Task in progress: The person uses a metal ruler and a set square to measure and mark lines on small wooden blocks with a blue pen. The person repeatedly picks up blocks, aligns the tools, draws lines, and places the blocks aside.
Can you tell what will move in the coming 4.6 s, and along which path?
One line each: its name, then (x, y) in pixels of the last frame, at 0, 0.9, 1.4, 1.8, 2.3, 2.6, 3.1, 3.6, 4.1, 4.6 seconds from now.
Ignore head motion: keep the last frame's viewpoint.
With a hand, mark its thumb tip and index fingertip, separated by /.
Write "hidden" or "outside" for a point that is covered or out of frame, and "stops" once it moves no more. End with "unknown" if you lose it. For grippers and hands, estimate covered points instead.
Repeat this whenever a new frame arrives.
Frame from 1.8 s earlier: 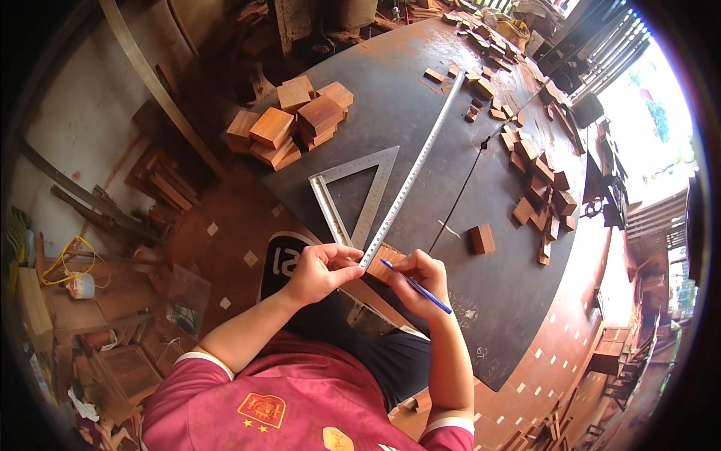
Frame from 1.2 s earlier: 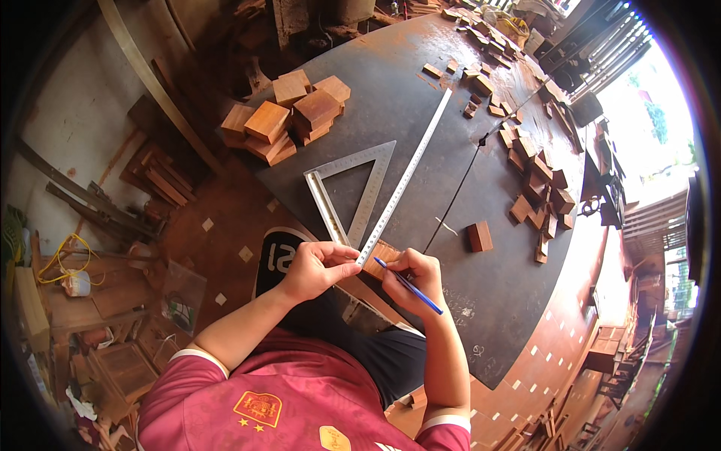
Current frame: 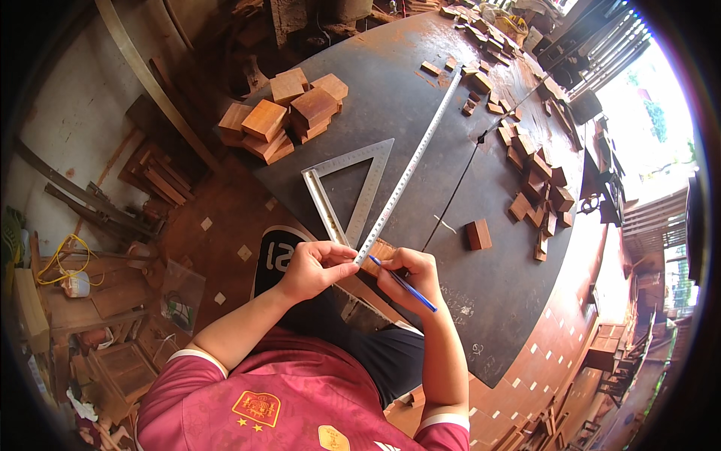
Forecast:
long metal ruler: (410, 168) (411, 166) (409, 170) (412, 165) (425, 138) stops
metal triangular set square: (347, 187) (347, 187) (347, 187) (347, 187) (347, 187) (347, 187) (327, 180) (286, 182) (349, 230) (357, 231)
blue pen: (402, 283) (409, 279) (405, 277) (402, 278) (412, 261) (393, 262) (401, 245) (395, 243) (415, 253) (415, 255)
small wooden block: (377, 256) (377, 256) (377, 256) (377, 256) (377, 256) (379, 262) (388, 246) (382, 244) (393, 250) (396, 250)
left hand: (354, 267)/(355, 256) (353, 266)/(355, 256) (354, 265)/(355, 256) (353, 265)/(354, 255) (384, 200)/(381, 181) (334, 179)/(329, 148) (302, 177)/(290, 148) (252, 169)/(257, 166) (315, 202)/(320, 213) (323, 199)/(325, 215)
right hand: (381, 268)/(392, 270) (385, 263)/(397, 267) (384, 256)/(395, 263) (385, 257)/(396, 264) (374, 273)/(401, 235) (373, 286)/(386, 240) (375, 268)/(406, 219) (375, 265)/(399, 218) (387, 263)/(415, 221) (387, 267)/(412, 227)

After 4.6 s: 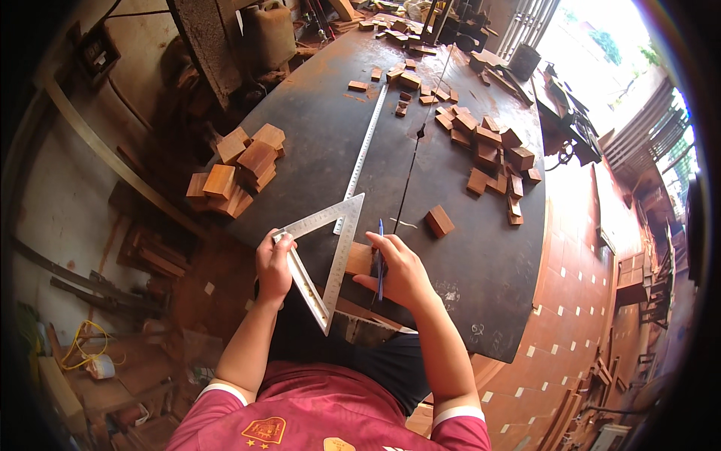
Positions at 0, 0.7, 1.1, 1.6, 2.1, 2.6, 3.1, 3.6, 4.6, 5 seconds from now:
metal triangular set square: (322, 254) (327, 255) (326, 256) (327, 257) (326, 257) (326, 257) (327, 257) (336, 261) (338, 264) (298, 234)
blue pen: (381, 259) (397, 269) (391, 268) (389, 268) (387, 269) (387, 269) (386, 286) (411, 264) (398, 281) (420, 257)
left hand: (284, 234)/(291, 247) (291, 237)/(297, 251) (290, 238)/(295, 252) (290, 237)/(295, 251) (291, 238)/(295, 251) (292, 238)/(296, 253) (291, 239)/(296, 253) (299, 241)/(305, 255) (304, 245)/(309, 259) (262, 219)/(270, 231)
right hand: (359, 278)/(369, 235) (375, 257)/(380, 257) (370, 255)/(379, 259) (368, 253)/(379, 259) (368, 255)/(378, 261) (368, 255)/(378, 260) (365, 283)/(376, 285) (389, 254)/(396, 261) (374, 284)/(385, 286) (396, 247)/(402, 251)

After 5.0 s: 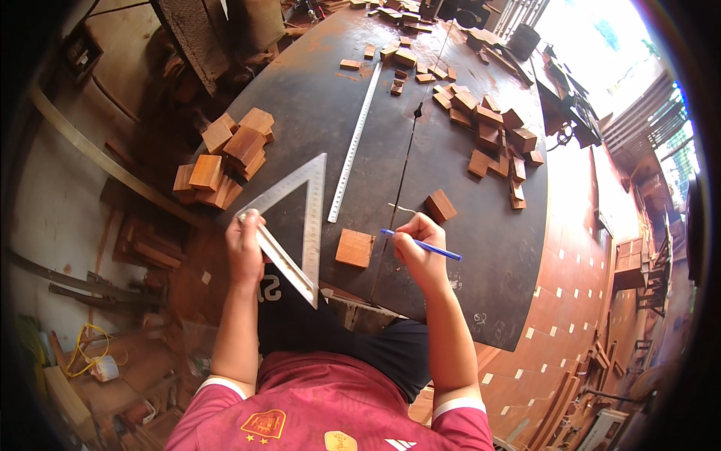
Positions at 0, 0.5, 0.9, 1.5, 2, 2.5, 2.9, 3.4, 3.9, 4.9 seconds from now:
blue pen: (421, 245) (427, 235) (427, 232) (453, 223) (453, 222) (446, 223) (475, 224) (525, 147) (492, 138) (402, 231)
small wooden block: (355, 248) (355, 248) (354, 249) (287, 227) (156, 185) (182, 176) stops
small wooden block: (488, 133) (488, 133) (488, 133) (488, 133) (488, 133) (488, 133) (488, 133) (488, 133) (485, 133) (372, 239)
left hand: (253, 210)/(263, 222) (267, 209)/(237, 201) (350, 277)/(352, 226) (266, 247)/(272, 204) (156, 194)/(146, 190) (178, 172)/(169, 170) (168, 159)/(181, 156) (171, 169)/(183, 159) (170, 173)/(180, 162) (218, 216)/(209, 200)
right hand: (396, 235)/(401, 239) (405, 222)/(407, 219) (412, 217)/(413, 214) (442, 211)/(458, 201) (444, 212)/(456, 200) (439, 215)/(452, 203) (472, 201)/(469, 201) (510, 143)/(524, 142) (479, 139)/(496, 138) (380, 260)/(386, 227)

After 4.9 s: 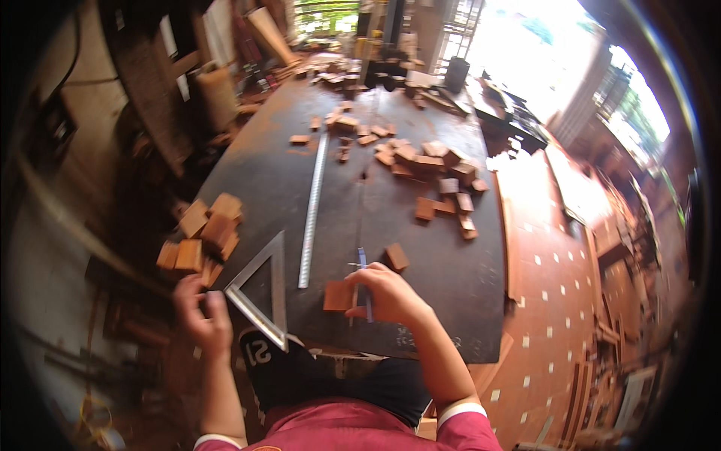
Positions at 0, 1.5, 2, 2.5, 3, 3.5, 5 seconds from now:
long metal ruler: (313, 206) (324, 229) (325, 228) (324, 226) (331, 222) hidden (330, 225)
left hand: (205, 293)/(195, 279) (313, 312)/(310, 312) (313, 306)/(312, 306) stops
right hand: (350, 312)/(350, 283) (347, 311)/(348, 286) (348, 313)/(347, 288) (348, 313)/(346, 288) (348, 312)/(346, 289) (347, 313)/(345, 289) (348, 297)/(351, 277)

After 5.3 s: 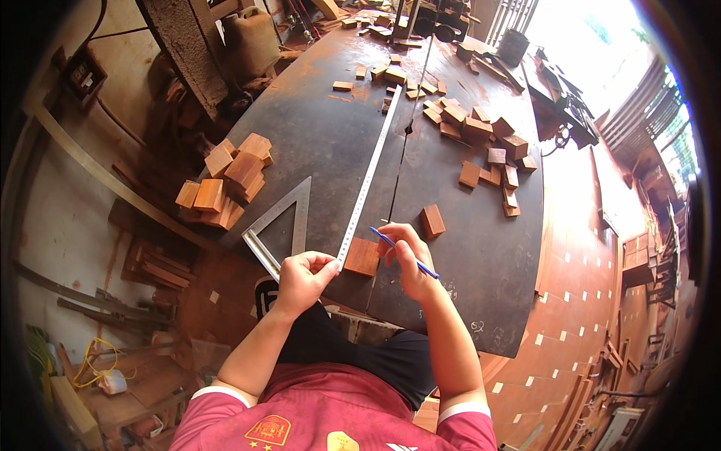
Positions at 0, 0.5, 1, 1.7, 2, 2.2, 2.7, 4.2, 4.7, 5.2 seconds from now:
blue pen: (404, 253) (388, 271) (388, 272) (382, 274) (384, 273) (382, 272) (387, 267) (399, 253) (398, 251) (448, 393)
left hand: (336, 263)/(336, 262) (337, 265)/(337, 264) (338, 265)/(338, 264) (338, 265)/(338, 264) (338, 265)/(338, 264) (338, 265)/(338, 264) (339, 265)/(339, 264) (321, 245)/(321, 242) (257, 281)/(242, 258) (292, 317)/(267, 291)
right hand: (391, 242)/(381, 234) (366, 263)/(368, 257) (364, 266)/(371, 264) (360, 269)/(368, 265) (360, 269)/(368, 265) (360, 268)/(368, 265) (362, 255)/(372, 256) (380, 234)/(382, 231) (381, 235)/(387, 222) (439, 372)/(458, 372)

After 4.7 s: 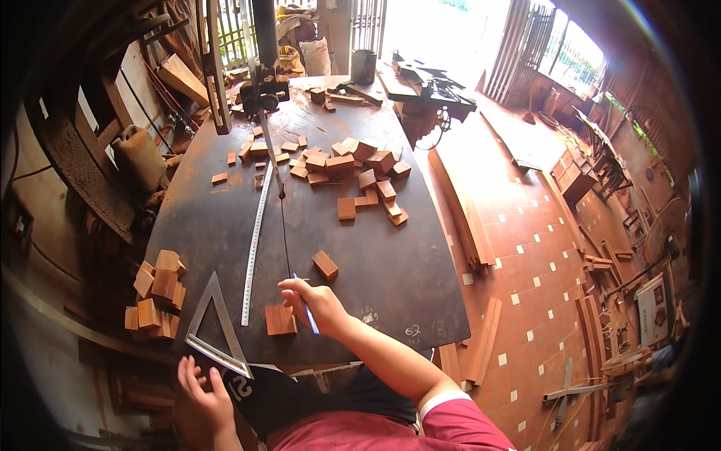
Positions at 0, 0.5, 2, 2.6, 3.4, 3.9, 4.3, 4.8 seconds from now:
metal triangular set square: (217, 330) (217, 330) (219, 330) (219, 343) (210, 334) (243, 328) (247, 331) (248, 331)
blue pen: (305, 303) (430, 395) (335, 335) (298, 319) (304, 317) (296, 329) stops
small wooden block: (281, 320) (281, 320) (281, 320) (288, 327) (281, 326) (279, 336) stops
left hand: (213, 373)/(193, 359) (263, 394)/(232, 380) (217, 356)/(227, 363) (223, 377)/(226, 369) (225, 370)/(225, 361) (251, 359)/(251, 354) stops
right hand: (285, 297)/(285, 285) (410, 381)/(428, 373) (325, 347)/(311, 315) (299, 341)/(276, 304) (286, 342)/(288, 313) (288, 351)/(279, 324) stops

